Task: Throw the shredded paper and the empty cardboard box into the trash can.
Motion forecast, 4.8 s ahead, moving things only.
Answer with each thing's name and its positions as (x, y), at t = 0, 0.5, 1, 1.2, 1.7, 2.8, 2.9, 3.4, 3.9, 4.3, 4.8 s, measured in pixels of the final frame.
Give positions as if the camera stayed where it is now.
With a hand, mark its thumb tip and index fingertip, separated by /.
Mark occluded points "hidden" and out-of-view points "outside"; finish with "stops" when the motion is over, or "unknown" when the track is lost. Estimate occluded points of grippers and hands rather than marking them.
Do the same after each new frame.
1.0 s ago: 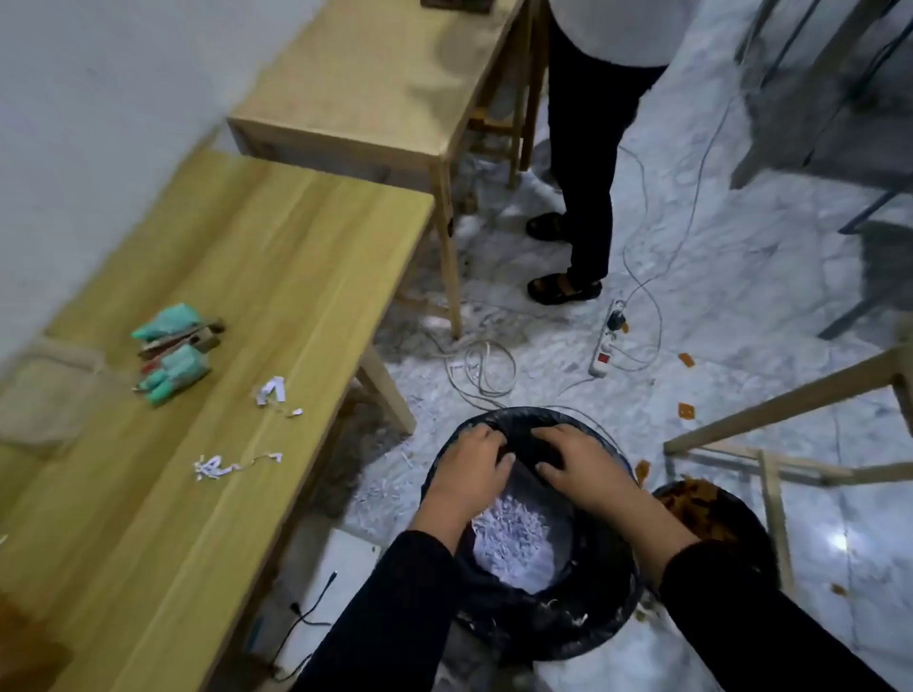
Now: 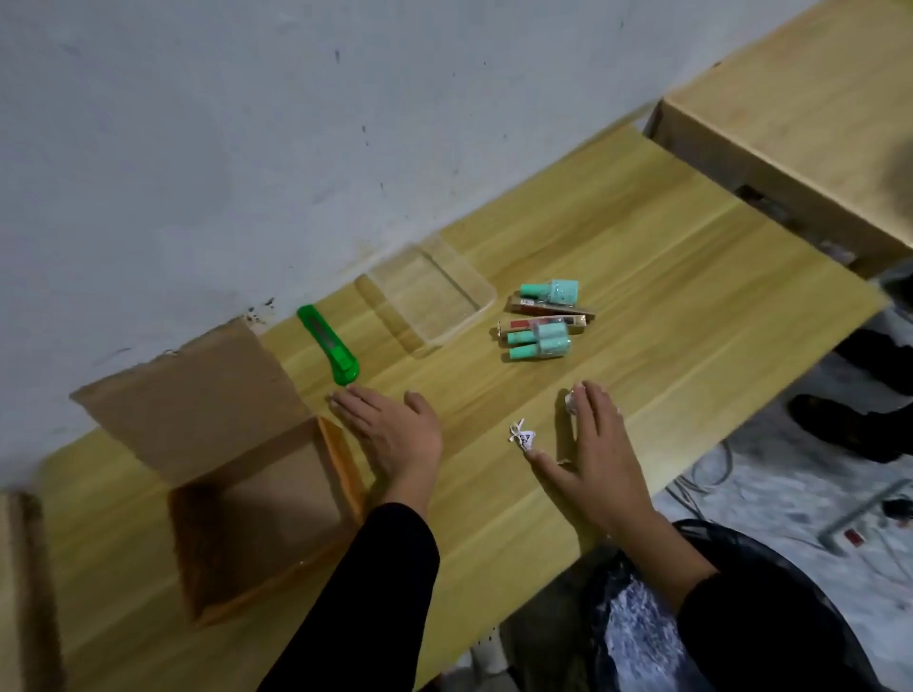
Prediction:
white shredded paper scraps: (522, 435) (530, 439) (584, 444) (586, 446) (564, 450) (787, 681) hidden hidden hidden hidden hidden
open cardboard box: (242, 478) (242, 478) (242, 478) (242, 478) (242, 478) (242, 478) (242, 478) (242, 478) (268, 451) (486, 329) outside
left hand: (406, 393)/(344, 392) (475, 403)/(444, 378) (537, 461)/(534, 419) (498, 460)/(476, 418) (500, 465)/(474, 421) (608, 486)/(579, 441) (608, 493)/(578, 448) (459, 473)/(442, 443) (185, 585)/(163, 551) (393, 452)/(374, 402) (877, 636)/(856, 578)
right hand: (528, 447)/(574, 382) (529, 446)/(517, 426) (608, 491)/(636, 432) (577, 488)/(612, 428) (558, 456)/(548, 442) (807, 687)/(808, 652) (807, 666)/(808, 631) (637, 489)/(630, 453) (336, 505)/(329, 449) (585, 428)/(588, 378) outside

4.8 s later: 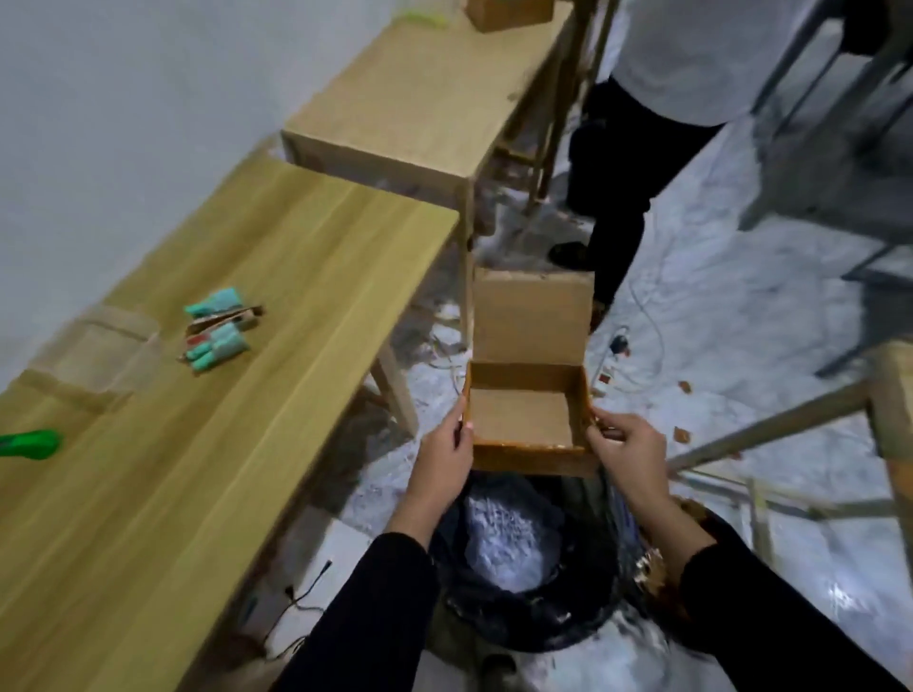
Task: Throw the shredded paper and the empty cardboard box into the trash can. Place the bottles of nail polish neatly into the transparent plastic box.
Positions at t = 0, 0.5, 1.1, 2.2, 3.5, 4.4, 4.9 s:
open cardboard box: (529, 382) (521, 495) (454, 519) hidden hidden hidden hidden
wide mint nail polish bottle: (215, 302) (215, 302) (215, 302) (222, 293) (98, 326) (96, 347) (94, 359)
slim mint nail polish bottle: (213, 341) (213, 341) (213, 341) (223, 335) (50, 343) (40, 358) (46, 366)
slim mint nail polish bottle: (220, 354) (220, 354) (220, 354) (230, 347) (69, 344) (58, 353) (66, 362)
metal nail clipper: (225, 318) (225, 318) (225, 318) (214, 306) (75, 341) (59, 357) (59, 357)
red and silver nail clipper: (214, 332) (214, 332) (214, 332) (223, 327) (38, 346) (31, 370) (31, 370)
left hand: (468, 414)/(461, 389) (490, 496)/(480, 486) (374, 363)/(373, 354) (221, 355)/(207, 319) (70, 351)/(27, 341) (58, 377)/outside (66, 395)/(27, 380)
right hand: (590, 427)/(591, 409) (572, 516)/(579, 509) (438, 360)/(456, 350) (233, 297)/(222, 281) (87, 334)/(103, 312) (121, 326)/(112, 312) (85, 369)/(50, 364)

